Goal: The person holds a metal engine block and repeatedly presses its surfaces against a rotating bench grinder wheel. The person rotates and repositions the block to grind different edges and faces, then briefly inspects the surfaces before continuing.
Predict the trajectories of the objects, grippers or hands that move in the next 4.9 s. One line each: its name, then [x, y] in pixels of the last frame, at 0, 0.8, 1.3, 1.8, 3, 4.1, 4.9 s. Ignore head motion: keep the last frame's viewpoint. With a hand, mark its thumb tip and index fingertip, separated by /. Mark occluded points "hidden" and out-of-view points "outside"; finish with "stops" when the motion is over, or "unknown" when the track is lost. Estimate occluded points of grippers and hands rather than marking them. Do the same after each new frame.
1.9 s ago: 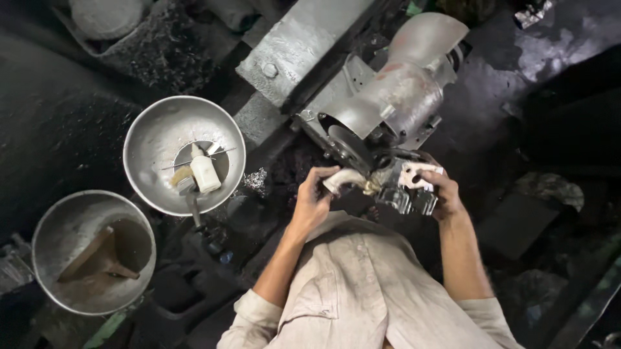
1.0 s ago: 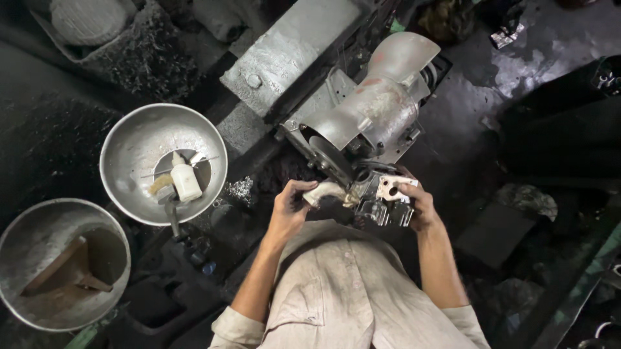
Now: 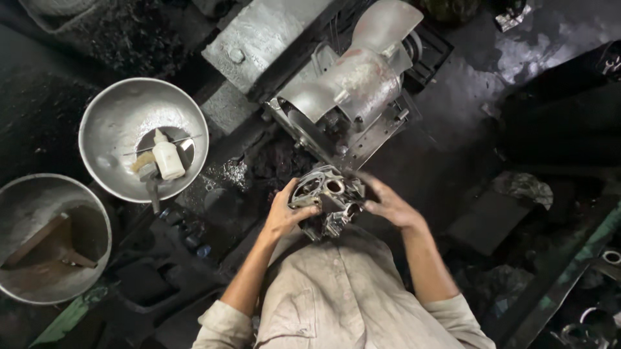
finned metal engine block with intake pipe: [328, 200] [324, 179] [343, 184] [342, 179] [367, 199] [389, 167] [375, 181]
left hand: [319, 211]/[305, 178] [318, 178]/[291, 172] [337, 184]/[303, 171] [329, 189]/[311, 167] [349, 193]/[340, 179] [353, 177]/[363, 160] [334, 184]/[343, 174]
right hand: [360, 211]/[350, 170] [337, 179]/[345, 153] [358, 186]/[362, 160] [347, 194]/[361, 159] [412, 190]/[389, 178] [418, 170]/[411, 150] [414, 191]/[399, 173]

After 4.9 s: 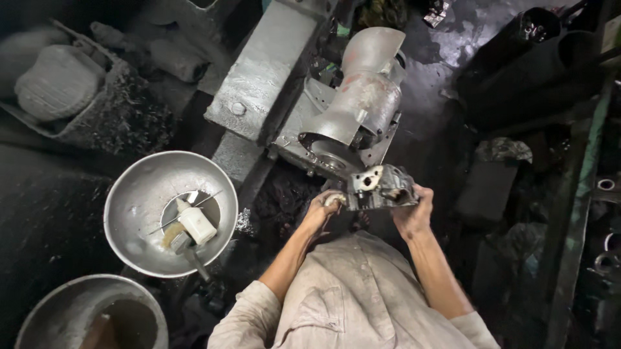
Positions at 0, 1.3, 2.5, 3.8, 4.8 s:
finned metal engine block with intake pipe: [379, 188] [390, 178] [359, 203] [374, 181] [367, 181]
left hand: [343, 203]/[347, 191] [356, 200]/[356, 199] [328, 225]/[327, 215] [339, 191]/[351, 172] [334, 189]/[345, 172]
right hand: [418, 186]/[397, 174] [422, 158]/[402, 155] [385, 181]/[368, 181] [398, 166]/[389, 156] [393, 164]/[385, 156]

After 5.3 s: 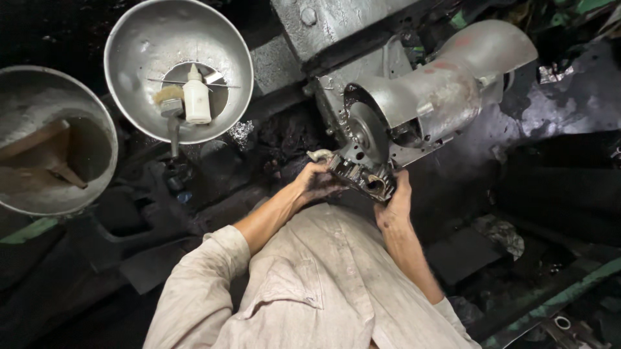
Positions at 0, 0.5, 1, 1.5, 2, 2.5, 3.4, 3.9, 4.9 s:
finned metal engine block with intake pipe: [362, 174] [353, 177] [347, 180] [361, 173] [366, 173] [358, 197] [337, 189] [329, 169] [355, 178]
left hand: [332, 161]/[351, 156] [321, 173]/[336, 163] [317, 173]/[326, 169] [332, 157]/[350, 151] [334, 159]/[360, 155] [322, 203]/[314, 188] [332, 220]/[320, 164] [345, 187]/[303, 154] [351, 204]/[334, 159]
right hand: [397, 169]/[386, 166] [386, 177]/[376, 175] [381, 179]/[369, 174] [399, 167]/[384, 161] [403, 160]/[388, 153] [393, 194]/[378, 186] [351, 213]/[347, 182] [353, 175]/[330, 148] [367, 188]/[368, 169]

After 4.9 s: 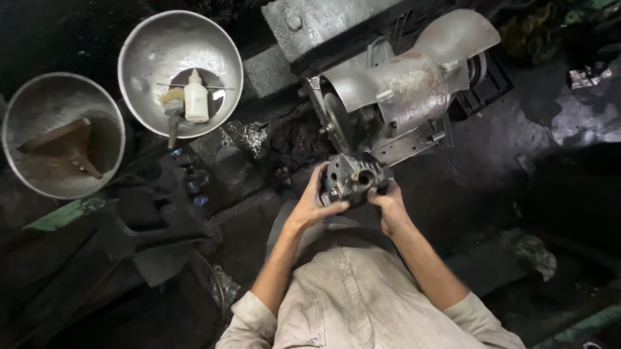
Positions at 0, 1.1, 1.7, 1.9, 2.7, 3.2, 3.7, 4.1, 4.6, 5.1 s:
finned metal engine block with intake pipe: [353, 180] [354, 178] [387, 173] [392, 173] [359, 194] [350, 188] [348, 188] [344, 180] [342, 178] [355, 200]
left hand: [346, 205]/[332, 161] [356, 169]/[342, 154] [380, 168]/[378, 146] [381, 170]/[377, 146] [347, 192]/[348, 171] [342, 161]/[357, 176] [344, 163]/[358, 173] [349, 187]/[319, 154] [346, 185]/[316, 156] [337, 230]/[345, 175]
right hand: [365, 190]/[368, 172] [364, 180]/[366, 173] [387, 173]/[399, 156] [385, 176]/[409, 154] [361, 211]/[378, 176] [352, 185]/[382, 168] [353, 187]/[377, 174] [362, 191]/[366, 165] [362, 188]/[367, 159] [355, 230]/[370, 188]

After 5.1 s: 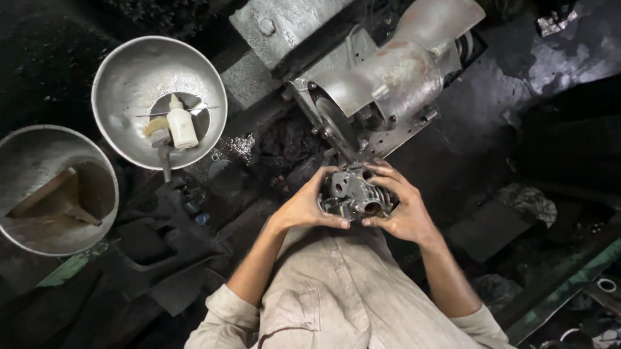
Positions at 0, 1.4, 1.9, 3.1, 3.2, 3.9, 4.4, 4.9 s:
finned metal engine block with intake pipe: [356, 195] [386, 162] [376, 165] [347, 175] [348, 175] [432, 192] [385, 206] [337, 176]
left hand: [344, 228]/[340, 171] [366, 147]/[382, 152] [354, 146]/[375, 153] [323, 167]/[319, 149] [325, 166]/[320, 151] [384, 212]/[396, 167] [329, 186]/[359, 194] [258, 168]/[303, 173]
right hand: [361, 225]/[369, 181] [381, 152]/[390, 135] [371, 152]/[384, 137] [371, 151]/[347, 157] [372, 155]/[350, 160] [459, 203]/[447, 184] [433, 227]/[406, 174] [372, 169]/[344, 164]

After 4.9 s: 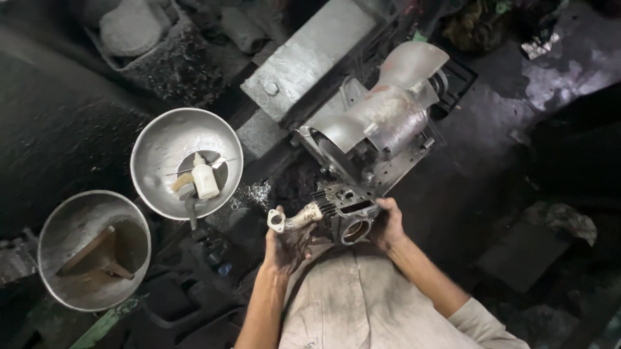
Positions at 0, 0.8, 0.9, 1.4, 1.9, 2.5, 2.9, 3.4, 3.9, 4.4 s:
finned metal engine block with intake pipe: [348, 211] [416, 226] [424, 234] [401, 241] [352, 215] [374, 217] [436, 236] [426, 254] [401, 245] [383, 237]
left hand: [273, 211]/[315, 212] [329, 197]/[374, 210] [318, 205]/[371, 207] [345, 221]/[352, 216] [336, 212]/[324, 186] [358, 205]/[354, 194] [419, 276]/[414, 199] [394, 295]/[412, 205] [377, 292]/[381, 211] [346, 262]/[358, 219]
right hand: [381, 201]/[354, 200] [448, 250]/[442, 200] [456, 268]/[461, 210] [441, 214]/[407, 211] [388, 205]/[364, 204] [415, 214]/[391, 207] [460, 274]/[487, 229] [456, 261]/[453, 231] [438, 252]/[417, 240] [425, 229]/[395, 219]

